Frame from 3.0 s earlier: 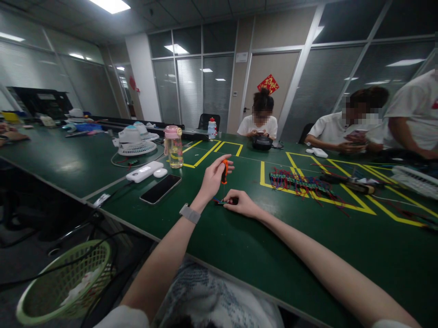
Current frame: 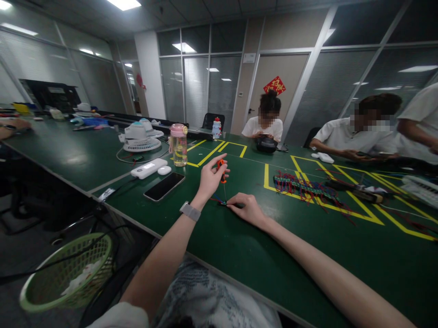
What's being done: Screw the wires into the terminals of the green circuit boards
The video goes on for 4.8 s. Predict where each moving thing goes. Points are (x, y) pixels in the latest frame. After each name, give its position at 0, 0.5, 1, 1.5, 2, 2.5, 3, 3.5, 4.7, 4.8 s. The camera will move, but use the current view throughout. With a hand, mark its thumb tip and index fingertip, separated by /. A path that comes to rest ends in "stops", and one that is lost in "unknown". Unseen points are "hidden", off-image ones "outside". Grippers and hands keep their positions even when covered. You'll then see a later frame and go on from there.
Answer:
orange and black screwdriver: (223, 177) (219, 189) (219, 197) (197, 173) (196, 173) (203, 176) stops
green circuit board with wires: (224, 204) (224, 203) (224, 202) (226, 197) (245, 208) (317, 226) (316, 226) (315, 227) (329, 214) (366, 202)
left hand: (226, 165)/(226, 155) (225, 201)/(226, 194) (221, 206)/(222, 203) (209, 168)/(213, 167) (205, 168)/(209, 169) (212, 171)/(215, 173) stops
right hand: (230, 205)/(226, 207) (229, 206)/(226, 206) (229, 204)/(228, 209) (227, 195)/(228, 198) (252, 210)/(252, 212) (327, 228)/(327, 228) (322, 230)/(324, 229) (321, 230)/(323, 229) (338, 226)/(334, 218) (373, 211)/(372, 203)

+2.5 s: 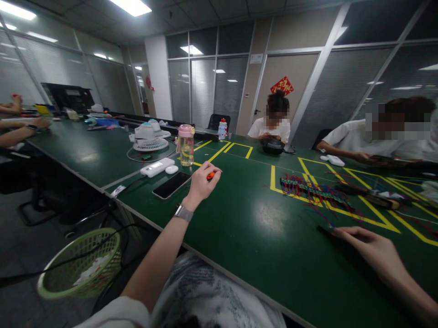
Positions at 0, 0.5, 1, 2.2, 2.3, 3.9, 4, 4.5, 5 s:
green circuit board with wires: (327, 231) (326, 230) (325, 230) (341, 218) (382, 207) (356, 208) (348, 204) stops
right hand: (338, 233)/(337, 233) (332, 235)/(335, 234) (331, 235)/(333, 235) (350, 232)/(345, 223) (389, 218)/(387, 209) (368, 197)/(367, 208) (358, 193)/(357, 202) (284, 181)/(283, 182) (277, 181)/(278, 183)

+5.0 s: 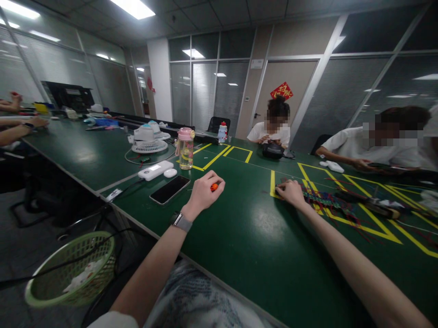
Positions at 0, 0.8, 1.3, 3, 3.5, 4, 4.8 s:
orange and black screwdriver: (214, 187) (217, 182) (221, 186) (227, 180) stops
green circuit board with wires: (281, 187) (225, 209) (224, 209) (223, 207) stops
left hand: (224, 183)/(224, 186) (221, 155)/(220, 163) (223, 160)/(222, 168) (234, 167)/(237, 166) (229, 165)/(232, 163) (227, 164)/(232, 164) (233, 171)/(235, 165)
right hand: (277, 187)/(278, 188) (226, 212)/(221, 210) (225, 211)/(222, 209) unknown

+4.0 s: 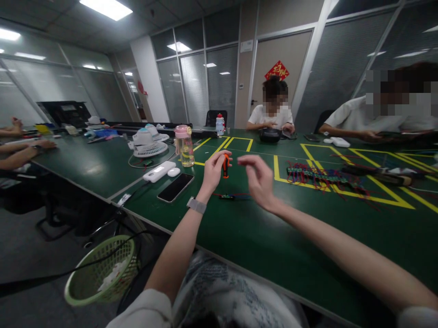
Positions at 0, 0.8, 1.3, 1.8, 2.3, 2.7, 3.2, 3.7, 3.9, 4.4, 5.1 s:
left hand: (226, 155)/(231, 155) (232, 161)/(234, 155) (234, 163)/(236, 156) (231, 159)/(233, 155) (232, 160)/(232, 156) (230, 159)/(232, 155) (227, 158)/(232, 152) (231, 160)/(231, 153) (228, 158)/(232, 153) stops
right hand: (240, 172)/(234, 169) (229, 200)/(226, 198) stops

